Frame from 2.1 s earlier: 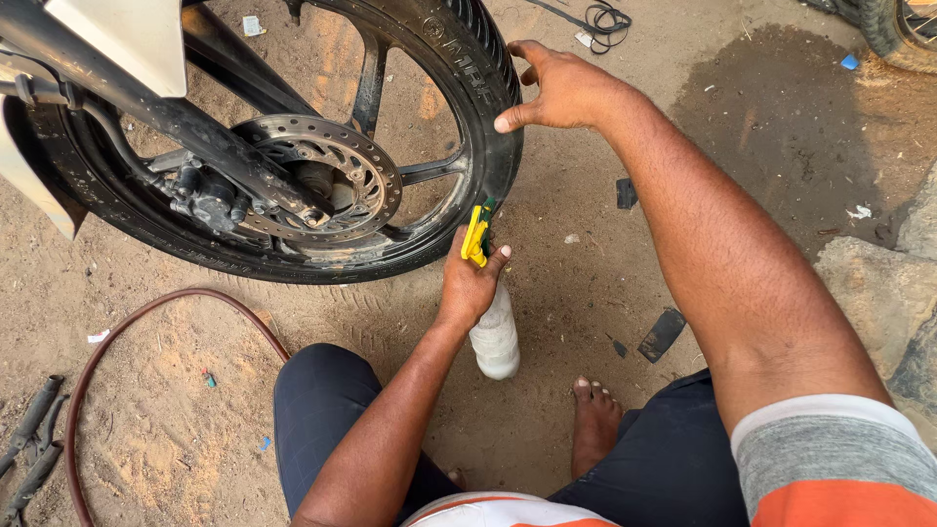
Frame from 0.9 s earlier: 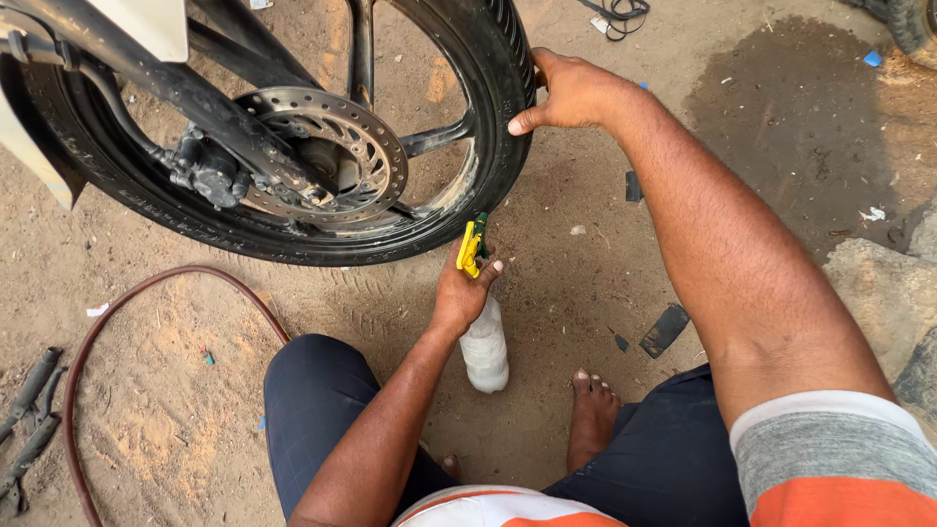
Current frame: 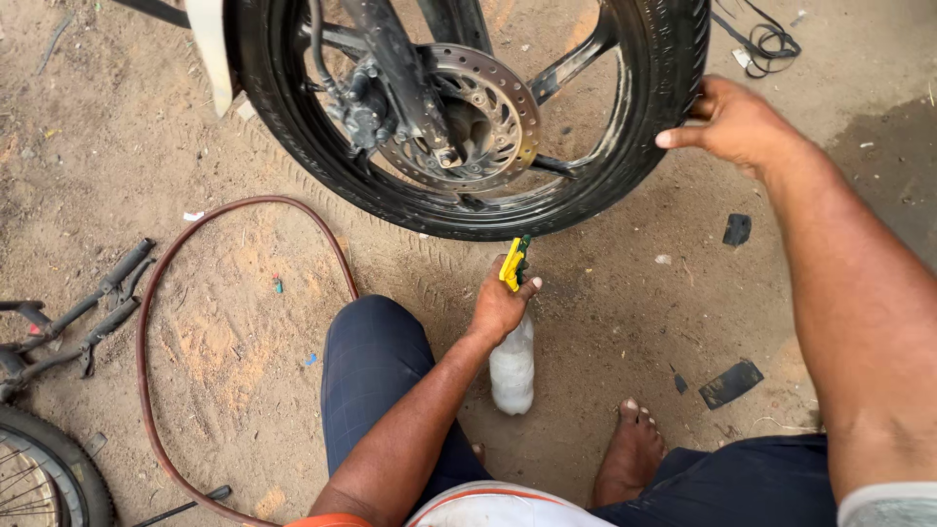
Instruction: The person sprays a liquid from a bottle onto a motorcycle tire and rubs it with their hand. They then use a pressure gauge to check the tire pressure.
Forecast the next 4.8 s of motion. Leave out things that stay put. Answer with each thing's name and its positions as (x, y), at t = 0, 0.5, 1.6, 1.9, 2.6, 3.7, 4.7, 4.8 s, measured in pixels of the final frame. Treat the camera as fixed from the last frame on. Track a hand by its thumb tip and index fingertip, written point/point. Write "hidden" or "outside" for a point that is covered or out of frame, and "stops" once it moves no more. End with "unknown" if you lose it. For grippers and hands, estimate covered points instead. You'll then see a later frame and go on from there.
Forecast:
clear spray bottle with yellow and green trigger: (511, 337) (504, 333) (503, 308) (502, 305) (501, 307) stops
motorcycle front wheel with black tire: (468, 88) hidden (451, 103) stops
left hand: (539, 283)/(521, 264) (513, 273)/(503, 256) (518, 242)/(499, 224) (515, 236)/(499, 221) (515, 237)/(491, 218) (514, 245)/(487, 224) stops

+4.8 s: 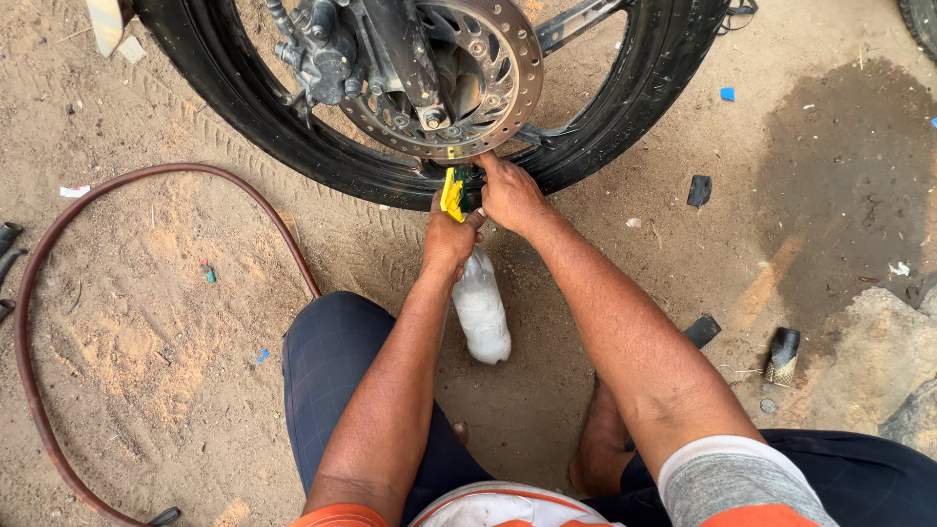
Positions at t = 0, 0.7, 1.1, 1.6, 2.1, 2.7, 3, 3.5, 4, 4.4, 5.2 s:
clear spray bottle with yellow and green trigger: (476, 285) (474, 288) (473, 306) (518, 349) (543, 375) (555, 383) (586, 381) (614, 368) (573, 329) (609, 301) (584, 284)
motorcycle front wheel with black tire: (432, 53) (432, 53) (432, 53) (432, 53) (456, 78) (457, 83) (477, 79) (510, 157) (481, 151) stops
left hand: (486, 213)/(446, 187) (484, 214)/(437, 188) (484, 238)/(442, 206) (552, 295)/(519, 249) (590, 322)/(559, 266) (605, 329)/(573, 270) (657, 367)/(640, 299) (663, 349)/(648, 313) (567, 299)/(522, 295) (694, 315)/(538, 289) (620, 286)/(536, 275)
right hand: (489, 185)/(477, 150) (508, 177)/(498, 156) (630, 166)/(617, 159) (768, 46)/(774, 24) (758, 42)/(730, 40) (743, 74)/(728, 60) (691, 159)/(703, 91) (566, 330)/(627, 250) (649, 295)/(625, 243) (578, 301)/(557, 263) (529, 272)/(507, 250)

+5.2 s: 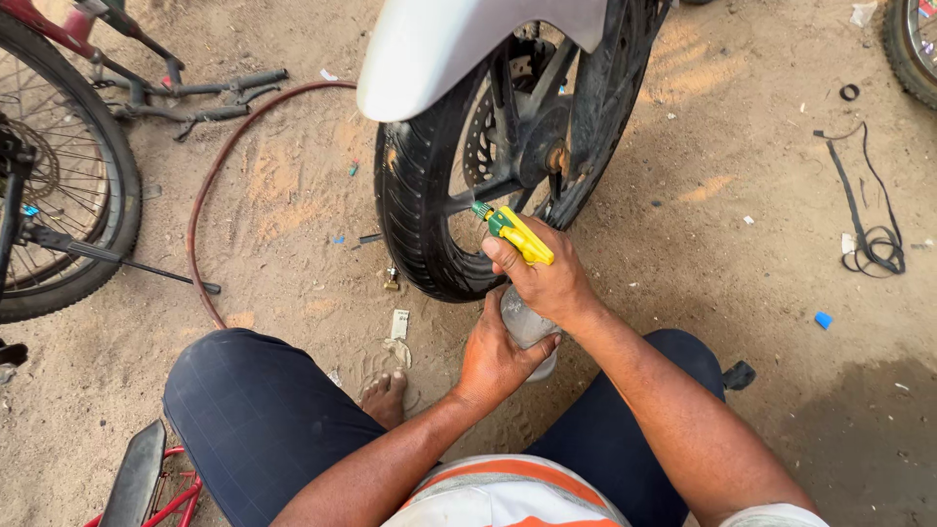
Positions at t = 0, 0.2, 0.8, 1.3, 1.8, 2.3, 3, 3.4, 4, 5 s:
clear spray bottle with yellow and green trigger: (527, 307) (523, 314) (524, 361) (531, 378) (532, 382) (521, 272) (529, 220) (533, 313) (536, 348) (550, 354)
left hand: (557, 343)/(509, 288) (554, 349)/(508, 292) (552, 388)/(514, 336) (550, 415)/(517, 359) (539, 416)/(517, 370) (531, 323)/(496, 257) (460, 283)/(375, 247) (456, 276)/(394, 244) (450, 256)/(390, 218) (452, 277)/(396, 242)
right hand: (487, 246)/(494, 236) (478, 262)/(485, 243) (472, 310)/(486, 297) (489, 313)/(509, 314) (505, 303)/(512, 319) (501, 206)/(504, 206) (508, 140)/(507, 149) (488, 272)/(507, 270) (489, 309)/(510, 311) (508, 298)/(527, 305)

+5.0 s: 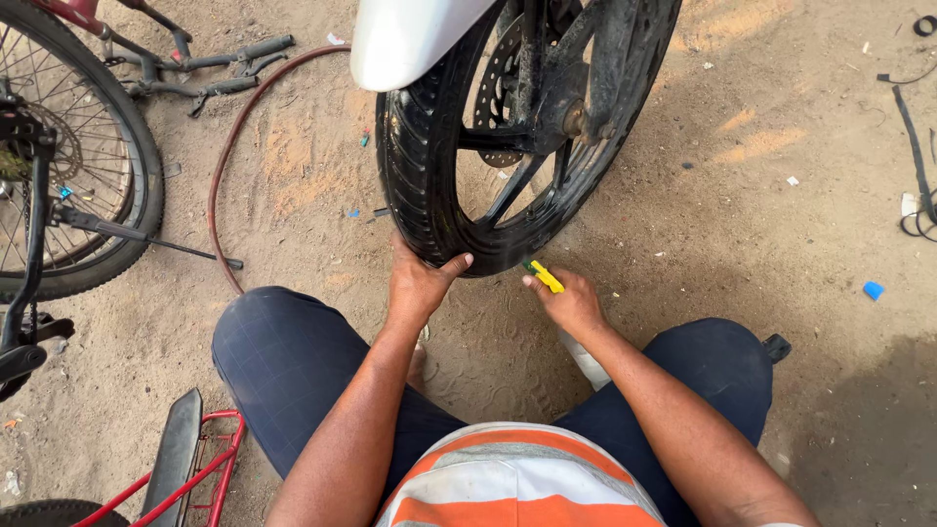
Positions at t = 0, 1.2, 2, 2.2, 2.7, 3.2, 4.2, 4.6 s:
clear spray bottle with yellow and green trigger: (574, 334) (577, 304) (591, 273) (604, 266) (622, 235) (663, 166) (689, 42) (700, 72)
motorcycle front wheel with black tire: (521, 117) (510, 116) (510, 119) (510, 113) (508, 101) (503, 85) (487, 77) (488, 75)
left hand: (468, 258)/(410, 223) (468, 255)/(414, 210) (467, 263)/(428, 229) (465, 264)/(417, 227) (464, 259)/(409, 222) (460, 255)/(399, 218) (467, 254)/(409, 234) (460, 256)/(388, 229)
right hand: (528, 278)/(548, 284) (588, 218)/(582, 237) (618, 187)/(608, 210) (630, 170)/(620, 195) (647, 143)/(635, 173) (675, 62)/(672, 96) outside outside

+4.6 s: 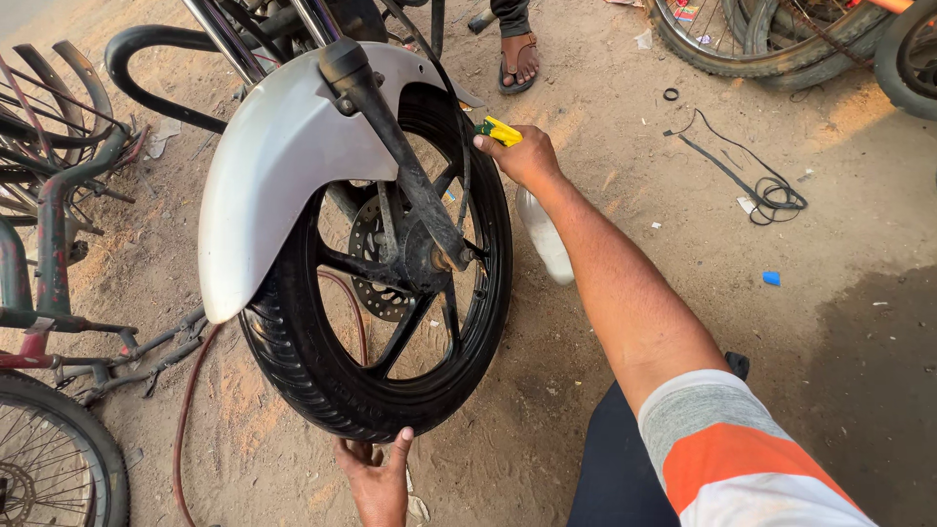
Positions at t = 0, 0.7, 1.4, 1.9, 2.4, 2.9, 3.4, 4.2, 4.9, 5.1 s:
clear spray bottle with yellow and green trigger: (534, 209) (492, 281) (428, 404) (448, 416) (469, 433) (416, 395) (406, 373) (435, 402) (435, 457) (426, 510)
motorcycle front wheel with black tire: (388, 263) (387, 279) (377, 266) (382, 268) (386, 275) (384, 265) (382, 266) (366, 279) (327, 313) (334, 311)
left hand: (410, 430)/(338, 431) (422, 429)/(365, 427) (400, 416)/(336, 412) (396, 413)/(334, 409) (394, 414)/(332, 408) (406, 414)/(342, 411) (406, 414)/(339, 410) (359, 392)/(307, 364) (350, 384)/(334, 306) (340, 347)/(337, 279)
right hand: (475, 144)/(501, 144) (428, 228)/(451, 224) (360, 376)/(384, 363) (373, 386)/(395, 371) (394, 403)/(406, 389) (345, 343)/(366, 338) (343, 314)/(349, 314) (410, 350)/(405, 340) (445, 410)/(467, 389) (433, 458)/(458, 434)

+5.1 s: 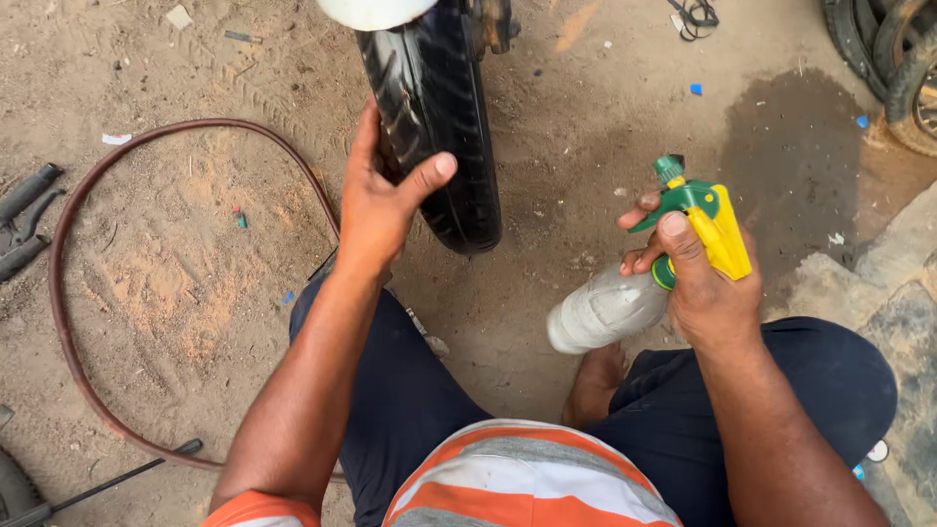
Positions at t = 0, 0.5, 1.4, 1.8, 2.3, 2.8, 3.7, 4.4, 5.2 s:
clear spray bottle with yellow and green trigger: (641, 287) (612, 315) (497, 303) (523, 310) (427, 322) (406, 333) (408, 332) (405, 333) (416, 340)
motorcycle front wheel with black tire: (436, 117) (428, 124) (431, 126) (420, 123) (398, 143) (398, 143) (402, 133) (408, 128) (422, 127)
left hand: (449, 167)/(386, 93) (414, 155)/(398, 97) (402, 177)/(378, 130) (432, 135)/(373, 55) (484, 321)/(424, 233) (446, 316)/(417, 256) (446, 323)/(423, 273) (446, 326)/(416, 251) (458, 326)/(431, 276)
right hand: (669, 222)/(652, 210) (627, 254)/(618, 238) (467, 248)/(488, 230) (503, 233)/(518, 224) (378, 362)/(426, 237) (475, 163)/(480, 126) (417, 201)/(434, 59) (427, 130)/(490, 13) (440, 207)/(488, 91)

